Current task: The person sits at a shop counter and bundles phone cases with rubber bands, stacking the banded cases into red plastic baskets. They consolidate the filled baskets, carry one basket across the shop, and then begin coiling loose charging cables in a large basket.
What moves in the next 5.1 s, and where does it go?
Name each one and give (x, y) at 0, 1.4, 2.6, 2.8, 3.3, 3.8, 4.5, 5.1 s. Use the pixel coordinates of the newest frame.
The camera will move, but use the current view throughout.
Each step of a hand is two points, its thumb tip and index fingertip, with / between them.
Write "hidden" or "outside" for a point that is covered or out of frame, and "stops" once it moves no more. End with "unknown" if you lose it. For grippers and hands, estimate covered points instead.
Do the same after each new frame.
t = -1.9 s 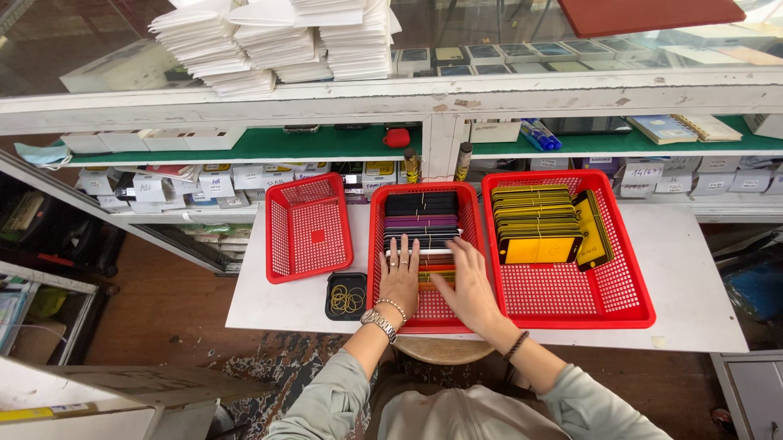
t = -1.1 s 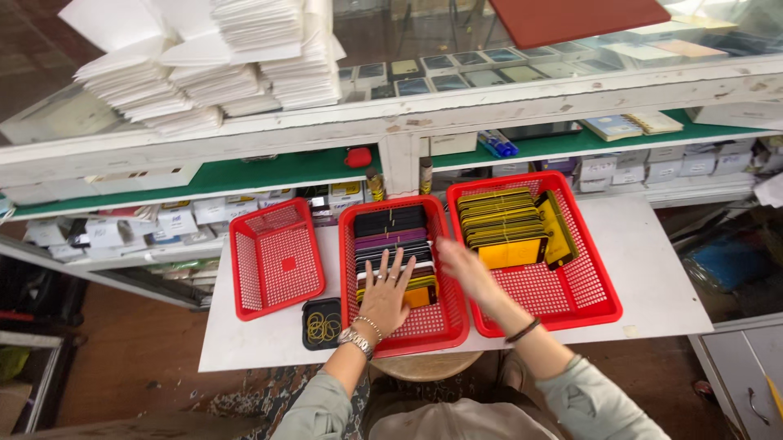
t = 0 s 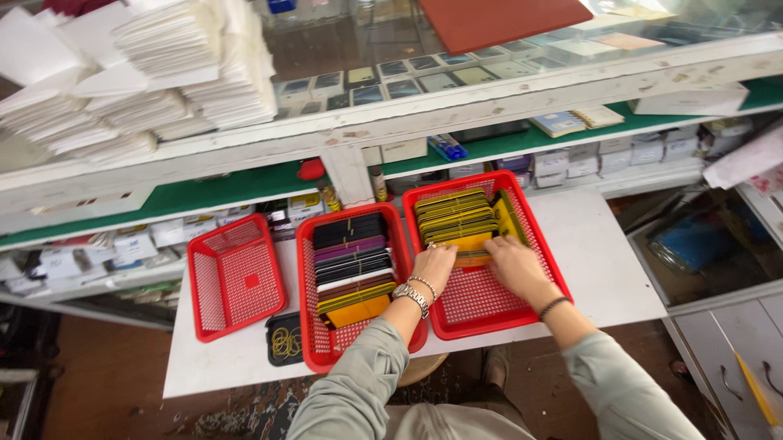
banded bundle of yellow screen protectors: (471, 254) (369, 303) (361, 299) (361, 299) (361, 299) hidden hidden hidden
banded bundle of yellow screen protectors: hidden (470, 236) (462, 230) (466, 219) (374, 297) (376, 301) stops
banded bundle of yellow screen protectors: hidden hidden hidden (439, 237) (439, 237) (439, 237) (457, 237) (451, 216)
left hand: (450, 255)/(454, 251) (346, 297)/(363, 251) (393, 246)/(374, 215) (340, 237)/(338, 232) (323, 234)/(332, 234) (370, 319)/(364, 252) (389, 324)/(371, 257) (345, 233)/(345, 222)
right hand: (491, 262)/(489, 247) (401, 307)/(377, 260) (469, 249)/(471, 240) (477, 231)/(488, 225) (384, 306)/(381, 291) (395, 302)/(385, 277) (470, 243)/(466, 219) (463, 216)/(475, 212)

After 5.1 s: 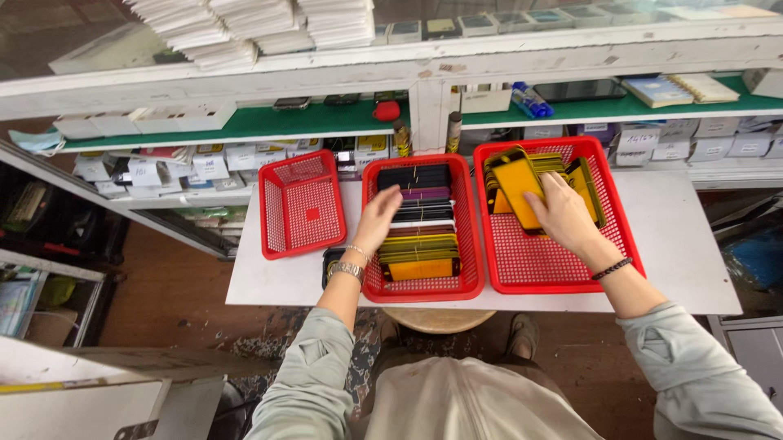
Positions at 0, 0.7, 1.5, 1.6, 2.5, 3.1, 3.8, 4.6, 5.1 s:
banded bundle of yellow screen protectors: (521, 189) (425, 273) (428, 283) (428, 283) hidden hidden hidden hidden hidden
banded bundle of yellow screen protectors: hidden (531, 197) (520, 207) (520, 202) (411, 276) (428, 289) stops
banded bundle of yellow screen protectors: hidden hidden hidden hidden (528, 193) (518, 201) (523, 199) (417, 280) (416, 284)
left hand: (402, 193)/(401, 183) (406, 284)/(416, 220) (438, 298)/(437, 228) (441, 294)/(432, 226) (400, 212)/(397, 209) (423, 303)/(437, 231) (430, 288)/(434, 226) (425, 237)/(423, 220) (408, 227)/(406, 215)
right hand: (528, 194)/(541, 191) (434, 273)/(420, 257) (532, 218)/(526, 197) (527, 219)/(526, 207) (430, 293)/(421, 277) (530, 202)/(528, 180) (536, 208)/(545, 198) (434, 290)/(434, 273) (436, 288)/(432, 276)

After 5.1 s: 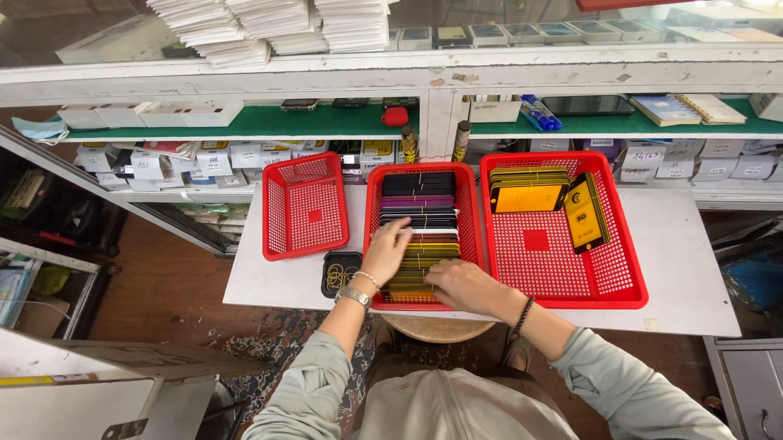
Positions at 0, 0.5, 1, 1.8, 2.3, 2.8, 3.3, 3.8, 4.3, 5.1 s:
banded bundle of yellow screen protectors: (417, 290) (412, 290) (481, 213) (476, 208) (476, 225) stops
banded bundle of yellow screen protectors: (529, 198) (529, 198) (529, 198) (529, 198) (529, 198) (523, 203) (436, 207) (419, 206) (423, 203) (416, 194)
left hand: (411, 232)/(409, 220) (409, 239)/(409, 230) (443, 238)/(437, 210) (450, 244)/(450, 214) (472, 229)/(470, 217) (478, 233)/(473, 207) (392, 208)/(377, 187) (403, 235)/(402, 209) (401, 235)/(405, 204) (428, 235)/(432, 201)
right hand: (436, 295)/(433, 283) (433, 302)/(431, 291) (483, 214)/(496, 214) (458, 244)/(470, 218) (527, 217)/(532, 187) (518, 223)/(518, 214) (434, 208)/(437, 197) (445, 232)/(434, 202) (443, 226)/(439, 202) (532, 199)/(535, 189)

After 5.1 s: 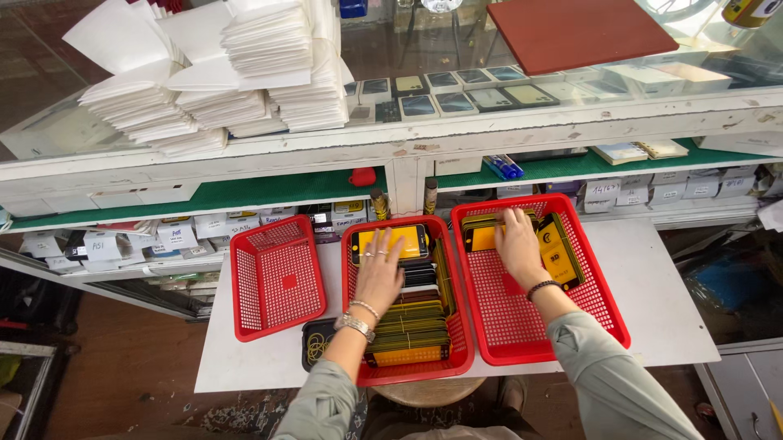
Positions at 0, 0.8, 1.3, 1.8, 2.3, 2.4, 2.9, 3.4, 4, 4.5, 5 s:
banded bundle of yellow screen protectors: (492, 236) (492, 224) (391, 274) stops
banded bundle of yellow screen protectors: hidden (477, 232) (477, 232) (477, 232) (490, 226) (489, 227) (494, 222) (386, 313) stops
yellow screen protector bundle with 9D logo: (557, 253) (557, 253) (557, 253) (557, 253) (557, 253) (557, 253) (557, 253) (557, 253) (557, 253) (537, 230) (479, 226)
left hand: (402, 271)/(402, 237) (353, 250)/(343, 236) (366, 266)/(357, 246) (374, 297)/(368, 252) (430, 285)/(417, 245) (429, 287)/(415, 249) (377, 240)/(367, 219) (355, 262)/(349, 249) (408, 314)/(400, 262) (422, 284)/(404, 248) (344, 251)/(327, 240)
right hand: (497, 226)/(498, 216) (503, 224)/(504, 207) (400, 264)/(387, 246) (425, 287)/(410, 245) (489, 235)/(486, 207) (492, 232)/(486, 210) (497, 216)/(503, 206) (397, 303)/(385, 281) (442, 264)/(443, 241) (534, 236)/(545, 221) (492, 219)/(493, 200)

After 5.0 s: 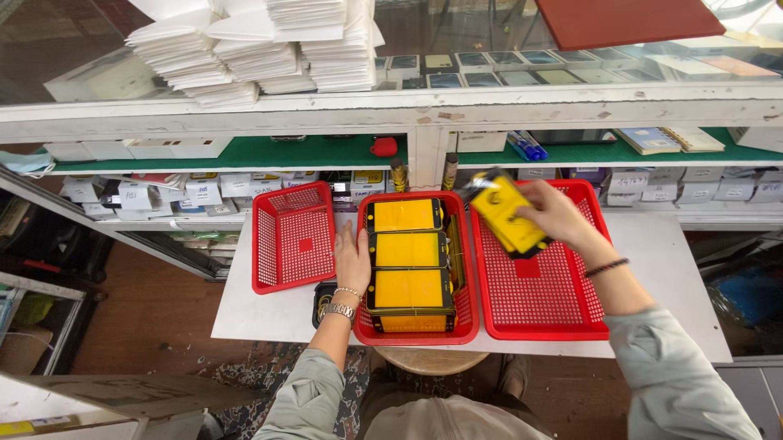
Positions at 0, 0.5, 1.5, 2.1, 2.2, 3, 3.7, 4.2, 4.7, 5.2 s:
medium red plastic basket: (416, 268) (416, 268) (416, 268) (416, 268) (416, 268) (416, 268) (416, 268) (416, 268) (415, 251) (417, 259)
large red plastic basket: (549, 259) (549, 259) (549, 259) (547, 249) (544, 248) (607, 255) stops
small red plastic basket: (295, 237) (295, 237) (295, 237) (295, 237) (295, 237) (295, 237) (296, 239) (479, 204) (605, 242) (603, 252)
yellow screen protector bundle with 9D logo: (507, 213) (402, 211) (409, 207) stops
left hand: (364, 229)/(348, 218) (373, 231)/(363, 216) (386, 224)/(357, 204) (495, 271)/(481, 225) (488, 269)/(476, 224) (444, 220)/(430, 197) (349, 254)/(337, 246) (497, 259)/(501, 226) (368, 227)/(349, 222) (361, 235)/(361, 235)
right hand: (518, 210)/(520, 192) (413, 220)/(400, 192) (452, 211)/(465, 191) (553, 240)/(594, 209) (562, 242)/(588, 210) (483, 213)/(489, 187) (392, 235)/(395, 219) (512, 200)/(505, 189) (643, 234)/(659, 223) (529, 202)/(528, 205)

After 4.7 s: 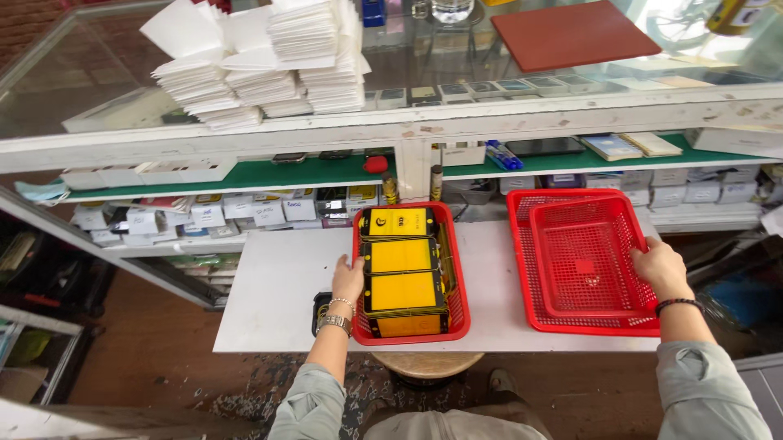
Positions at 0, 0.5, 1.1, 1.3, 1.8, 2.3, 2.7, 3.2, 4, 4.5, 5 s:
medium red plastic basket: (409, 273) (411, 279) (411, 302) (384, 306) (267, 333) (210, 354) (187, 387) outside outside outside outside
banded bundle of yellow screen protectors: (409, 325) (409, 325) (394, 349) (359, 358) (228, 404) (147, 436) outside outside outside outside outside
banded bundle of yellow screen protectors: (448, 259) (448, 259) (429, 273) (389, 271) (234, 300) (142, 323) (112, 356) (97, 424) outside outside hidden
banded bundle of yellow screen protectors: (400, 255) (400, 255) (378, 275) (334, 282) (182, 332) (88, 364) (55, 405) outside outside hidden hidden
banded bundle of yellow screen protectors: (403, 291) (403, 291) (382, 312) (342, 323) (199, 372) (111, 406) outside outside outside outside hidden
yellow screen protector bundle with 9D logo: (398, 222) (398, 222) (376, 240) (329, 246) (163, 296) (64, 325) (26, 366) outside outside hidden hidden
left hand: (363, 251)/(345, 248) (357, 259)/(357, 260) (349, 281)/(358, 281) (314, 301)/(324, 300) (184, 363)/(200, 354) (121, 398)/(139, 385) (85, 438)/(110, 421) outside outside outside outside
right hand: (626, 248)/(640, 237) (515, 221)/(514, 224) (456, 252)/(454, 255) (425, 241)/(428, 253) (293, 249)/(301, 267) (229, 262)/(233, 282) (196, 281)/(214, 305) (144, 344)/(170, 361) outside outside unknown

